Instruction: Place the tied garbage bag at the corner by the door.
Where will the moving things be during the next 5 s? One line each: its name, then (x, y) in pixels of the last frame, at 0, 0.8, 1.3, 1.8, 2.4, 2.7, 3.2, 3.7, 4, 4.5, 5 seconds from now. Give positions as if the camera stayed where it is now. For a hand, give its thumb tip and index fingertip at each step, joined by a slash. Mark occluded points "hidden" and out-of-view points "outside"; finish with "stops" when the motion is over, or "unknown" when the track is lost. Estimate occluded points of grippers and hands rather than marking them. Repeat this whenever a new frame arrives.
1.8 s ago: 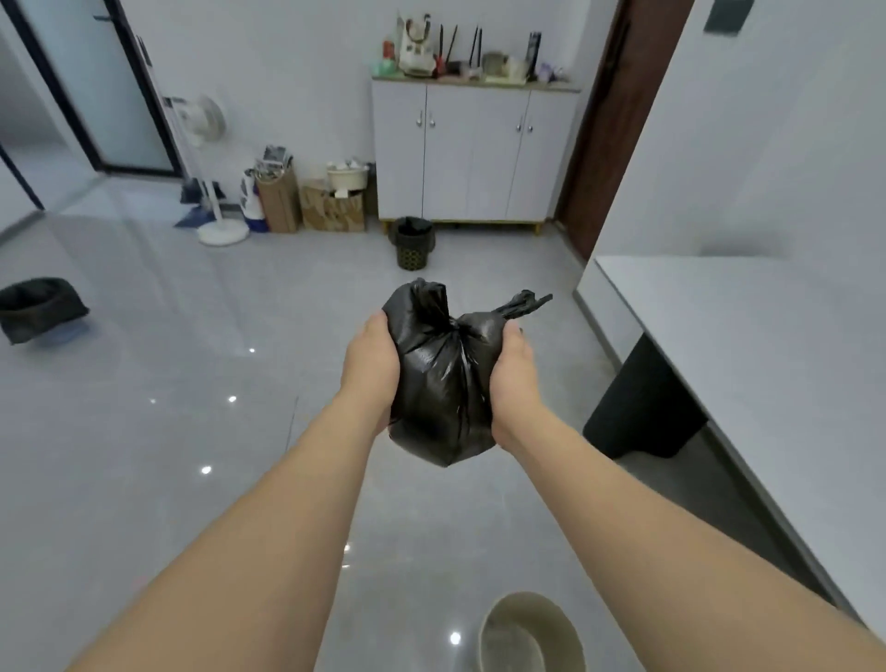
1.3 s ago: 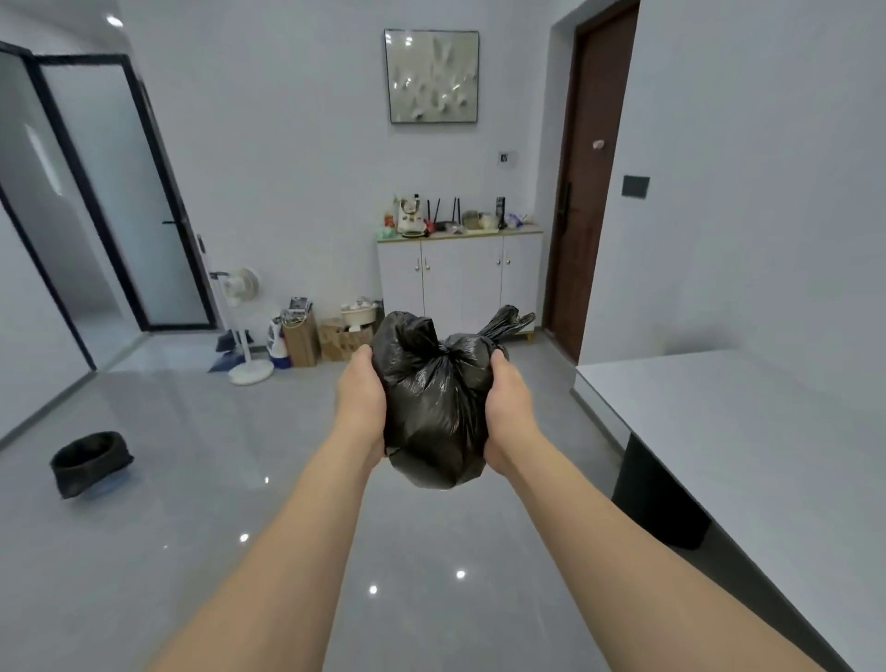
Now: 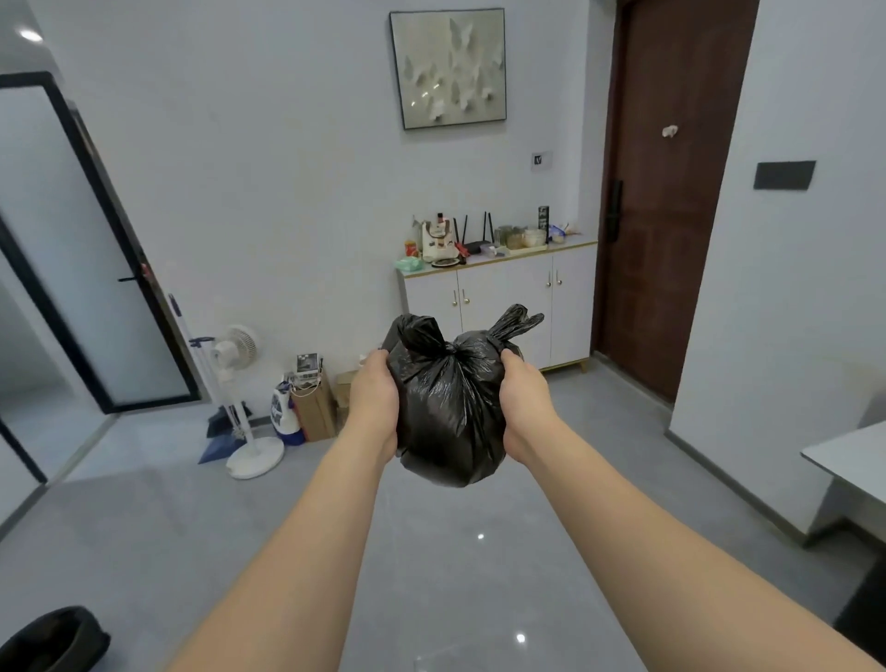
black garbage bag: (450, 405) (390, 311) (430, 285) (530, 279) (641, 291) (699, 301) (738, 388) (734, 492) (733, 498) (739, 463) (739, 463)
left hand: (393, 354)/(414, 362) (371, 293)/(377, 298) (425, 275)/(434, 281) (532, 271)/(538, 277) (645, 285)/(651, 291) (700, 296)/(707, 306) (737, 379)/(740, 387) (729, 481)/(732, 484) (722, 480)/(721, 486) (748, 387)/(746, 387) (758, 238)/(761, 229)
right hand: (501, 353)/(484, 356) (422, 290)/(416, 291) (459, 279)/(459, 280) (561, 277)/(560, 278) (677, 290)/(678, 293) (734, 302)/(734, 306) (767, 395)/(764, 393) (759, 504)/(756, 501) (766, 508)/(772, 519) (779, 391)/(793, 398) (792, 246)/(818, 239)

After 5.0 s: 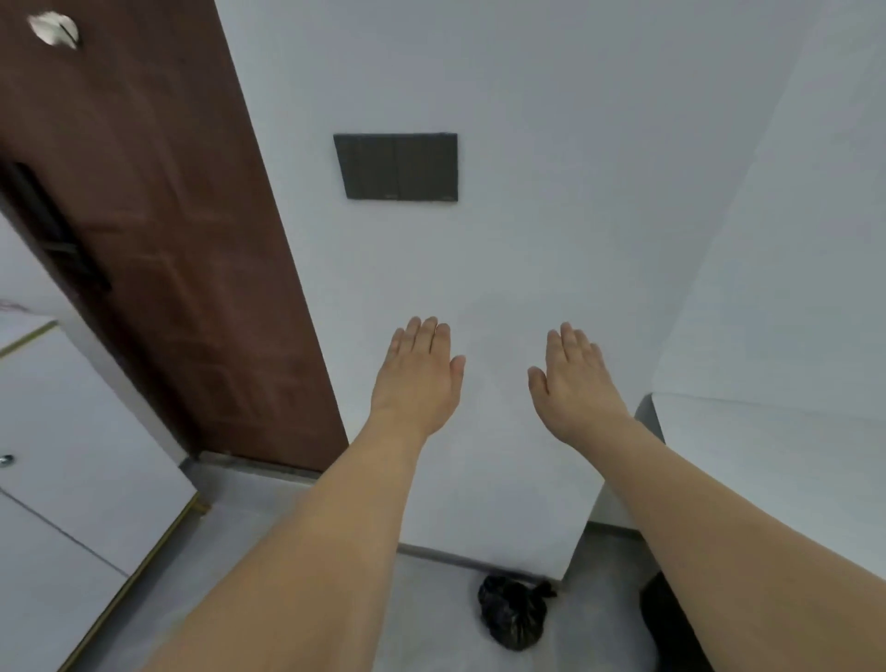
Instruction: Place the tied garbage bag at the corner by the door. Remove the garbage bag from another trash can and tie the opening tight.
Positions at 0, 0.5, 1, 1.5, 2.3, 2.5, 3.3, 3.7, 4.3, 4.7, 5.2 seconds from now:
left hand: (456, 353)/(438, 318) (336, 361)/(316, 327) outside unknown
right hand: (536, 364)/(558, 329) (416, 355)/(431, 313) outside unknown

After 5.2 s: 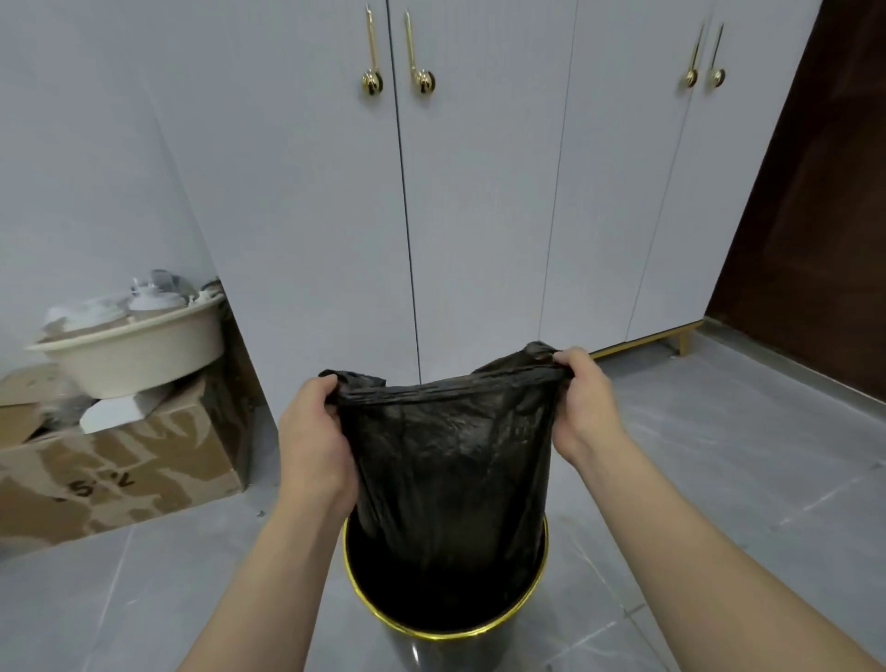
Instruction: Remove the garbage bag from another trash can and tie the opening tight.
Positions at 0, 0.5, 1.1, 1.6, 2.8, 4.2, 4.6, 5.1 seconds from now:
black garbage bag: (446, 471) (517, 427) (446, 450) (262, 495) (265, 634) outside outside outside
left hand: (339, 380)/(361, 381) (497, 453)/(484, 420) (283, 406)/(277, 420) (99, 368)/(105, 386) outside/(147, 641) outside outside outside
right hand: (546, 358)/(538, 360) (656, 250)/(666, 268) (566, 267)/(585, 273) (320, 294)/(321, 269) (310, 453)/(298, 467) outside/(301, 617) outside outside

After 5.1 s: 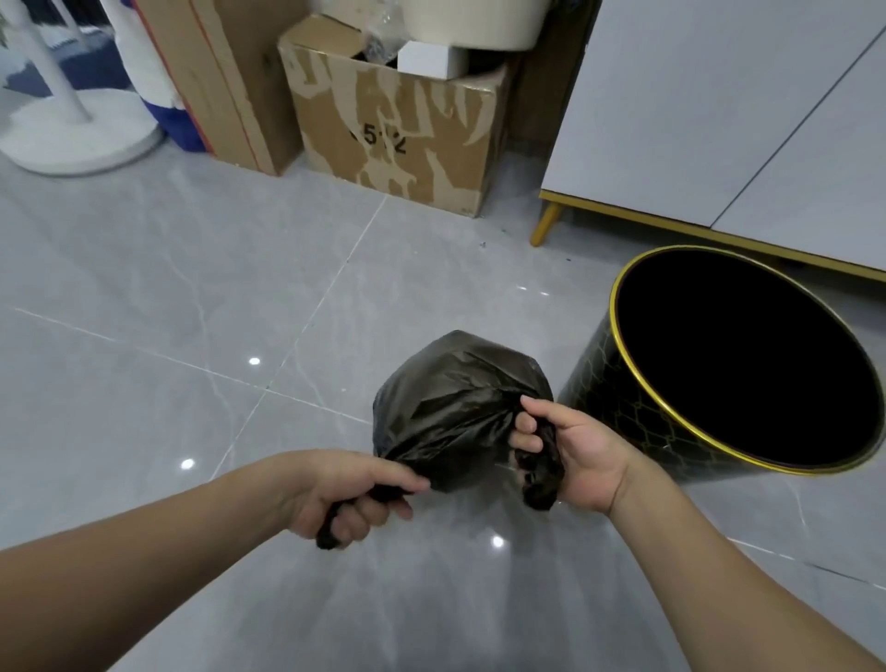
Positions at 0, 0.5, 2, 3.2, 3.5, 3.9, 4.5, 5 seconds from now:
black garbage bag: (457, 409) (454, 428) (450, 412) (466, 445) (476, 444) (484, 409) (482, 429) (483, 438)
left hand: (426, 490)/(404, 510) (392, 390)/(388, 399) (392, 348)/(408, 353) (463, 338)/(466, 328) (489, 374)/(492, 372) (471, 372)/(472, 364) (459, 363)/(477, 354) (449, 354)/(469, 350)
right hand: (514, 401)/(528, 430) (538, 376)/(557, 404) (430, 392)/(419, 415) (506, 367)/(501, 384) (499, 357)/(496, 385) (504, 358)/(499, 384) (516, 374)/(512, 383) (521, 378)/(492, 357)

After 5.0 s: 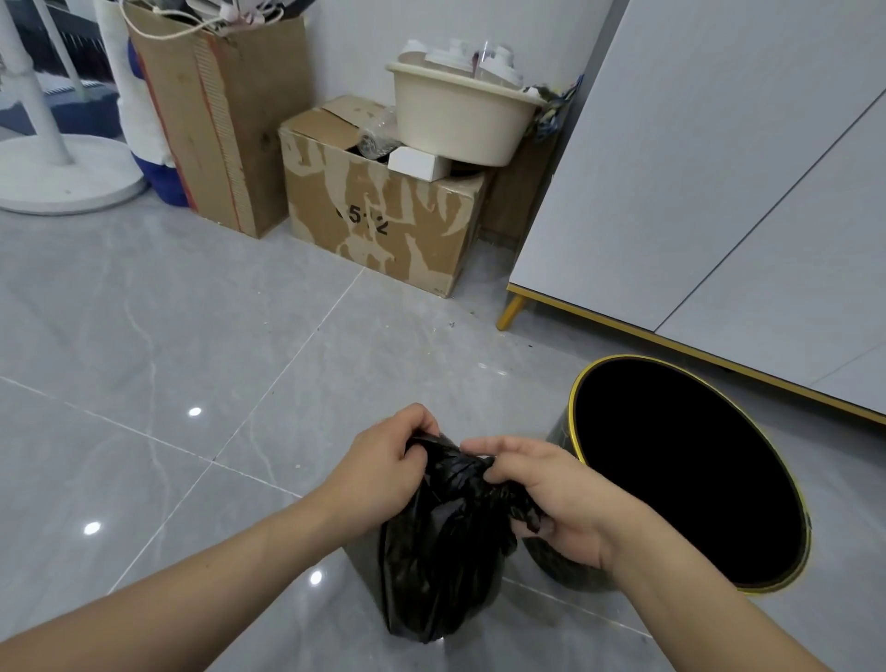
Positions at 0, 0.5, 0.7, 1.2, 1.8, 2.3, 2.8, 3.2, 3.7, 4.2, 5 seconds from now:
black garbage bag: (443, 540) (450, 547) (454, 547) (459, 547) (387, 502) (357, 497) (399, 492) (396, 516) (367, 545) (399, 495) (404, 549)
left hand: (415, 447)/(436, 446) (449, 476)/(449, 460) (433, 452)/(434, 453) (453, 492)/(457, 471) (349, 447)/(359, 444) (268, 460)/(263, 473) (353, 489)/(323, 519) (359, 532)/(358, 536) (369, 439)/(377, 448) (371, 435)/(372, 450) (395, 492)/(399, 491)
right hand: (484, 478)/(458, 453) (493, 473)/(461, 468) (484, 484)/(484, 491) (488, 466)/(493, 485) (427, 493)/(466, 512) (436, 502)/(453, 523) (480, 434)/(467, 450) (401, 495)/(381, 504) (379, 504)/(399, 512) (401, 490)/(418, 499) (423, 469)/(415, 506)

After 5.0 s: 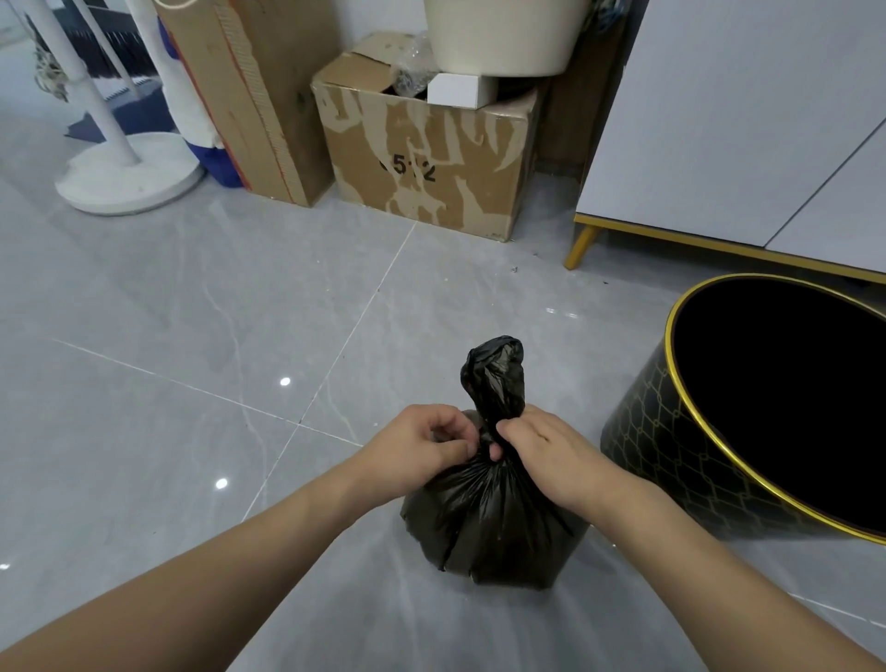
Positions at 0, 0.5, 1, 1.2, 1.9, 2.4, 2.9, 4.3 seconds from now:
black garbage bag: (489, 502) (483, 498) (480, 494) (477, 497) (470, 514) (475, 502) (471, 503) (482, 504)
left hand: (472, 446)/(477, 445) (468, 444)/(473, 442) (465, 449)/(466, 449) (465, 453)/(463, 439) (454, 454)/(452, 456) (456, 444)/(464, 426) (450, 433)/(460, 427) (443, 418)/(450, 422)
right hand: (500, 421)/(496, 459) (499, 431)/(497, 465) (500, 422)/(506, 440) (502, 422)/(497, 430) (494, 453)/(506, 472) (485, 449)/(483, 456) (501, 459)/(502, 458) (524, 434)/(507, 436)

